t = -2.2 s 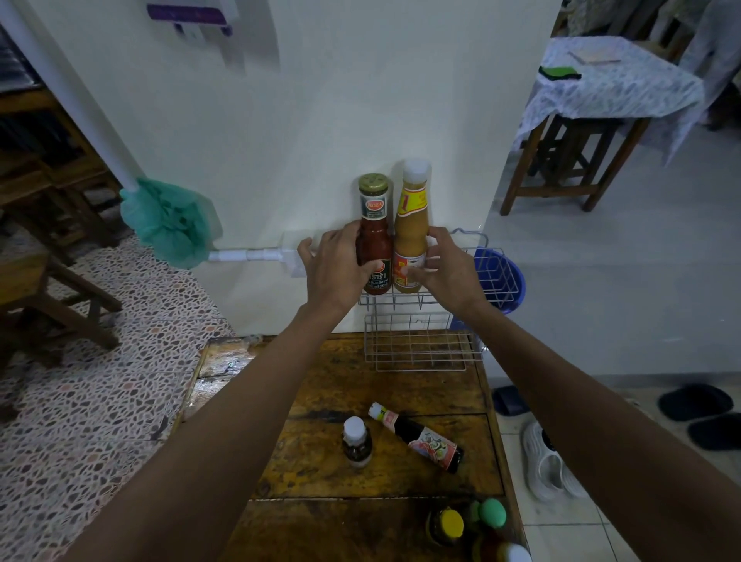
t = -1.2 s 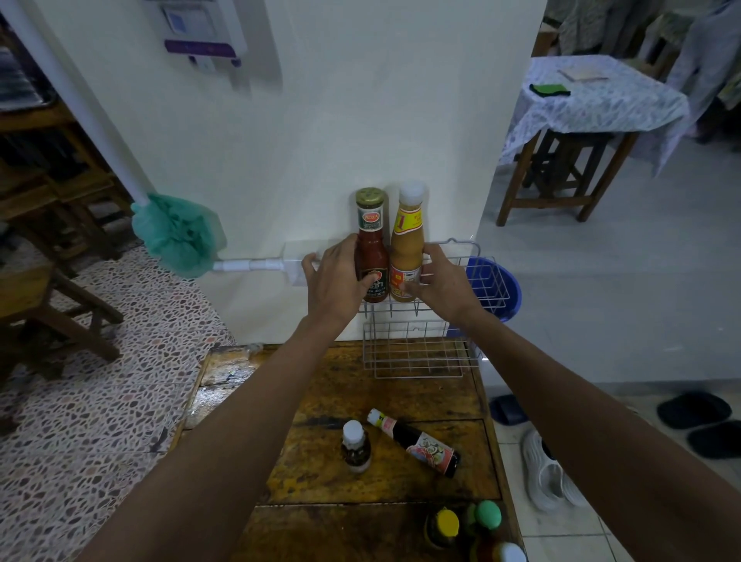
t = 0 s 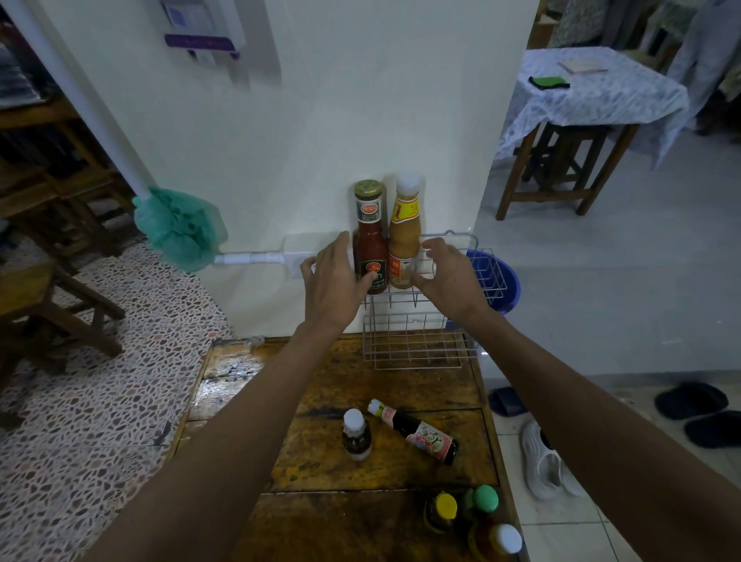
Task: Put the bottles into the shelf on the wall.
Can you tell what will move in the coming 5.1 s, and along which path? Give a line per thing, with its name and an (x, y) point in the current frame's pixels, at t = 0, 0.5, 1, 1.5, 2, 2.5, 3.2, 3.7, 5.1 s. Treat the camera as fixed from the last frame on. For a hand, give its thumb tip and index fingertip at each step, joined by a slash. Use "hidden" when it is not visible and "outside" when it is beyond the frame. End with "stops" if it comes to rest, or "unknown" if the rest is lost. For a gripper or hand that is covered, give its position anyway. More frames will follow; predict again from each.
small dark sauce bottle with white cap and pale label: (357, 436) (357, 435) (367, 418) (364, 373) (370, 340) (352, 318) (374, 319) stops
small dark sauce bottle with pink label: (417, 432) (417, 439) (416, 432) (420, 356) (402, 337) (426, 326) (399, 320) (398, 319) (394, 316)
small dark bottle with yellow cap: (440, 511) (440, 511) (440, 511) (440, 511) (440, 511) (440, 511) (440, 511) (440, 511) (437, 442)
small green bottle with green cap: (478, 502) (478, 502) (478, 502) (478, 502) (478, 502) (478, 502) (478, 502) (478, 502) (472, 428)
left hand: (372, 272)/(346, 237) (368, 439)/(362, 406) (387, 421)/(378, 395) (372, 353)/(363, 347) (368, 321)/(366, 318) (358, 319)/(342, 313) (383, 326)/(367, 307) (382, 328)/(365, 304) (446, 453)/(433, 419)
right hand: (410, 272)/(424, 245) (382, 427)/(378, 404) (404, 431)/(400, 402) (409, 339)/(408, 340) (393, 337)/(399, 314) (426, 320)/(433, 313) (396, 329)/(402, 312) (395, 325)/(398, 311) (481, 434)/(471, 409)

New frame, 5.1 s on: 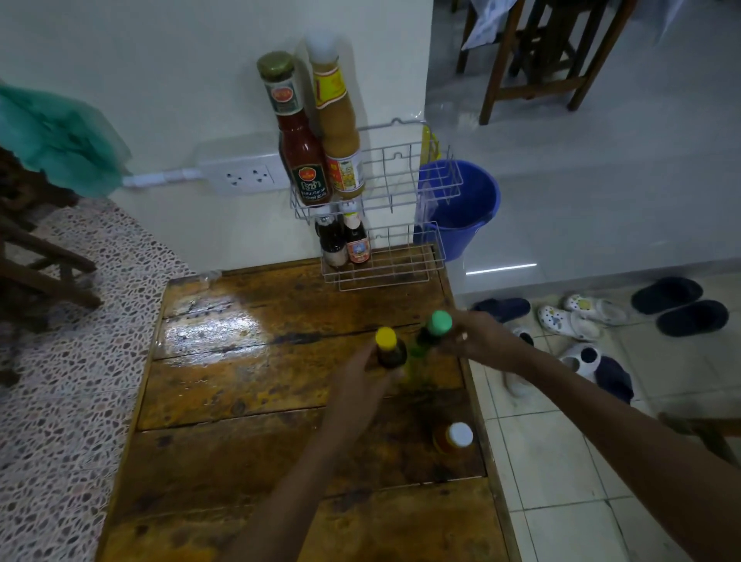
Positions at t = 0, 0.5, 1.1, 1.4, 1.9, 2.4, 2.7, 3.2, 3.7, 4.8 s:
small dark bottle with yellow cap: (391, 353) (373, 238) (375, 231) stops
small green bottle with green cap: (430, 336) (401, 236) stops
amber sauce bottle with white cap and yellow neck: (450, 437) (450, 437) (450, 437) (450, 437) (450, 437) (450, 437) (450, 437) (450, 437) (447, 418) (418, 232)
left hand: (401, 363)/(388, 332) (384, 247)/(366, 226) (383, 241)/(360, 226) (377, 249)/(369, 252) (376, 251)/(371, 254) (374, 251)/(373, 257) (377, 261)/(367, 255) (410, 442)/(400, 397) (439, 431)/(431, 395) (415, 259)/(402, 233)
right hand: (438, 341)/(428, 318) (400, 244)/(403, 226) (393, 242)/(402, 222) (398, 242)/(406, 223) (396, 245)/(407, 226) (394, 245)/(405, 228) (405, 245)/(411, 227) (467, 447)/(458, 391) (437, 436)/(445, 402) (413, 247)/(426, 228)

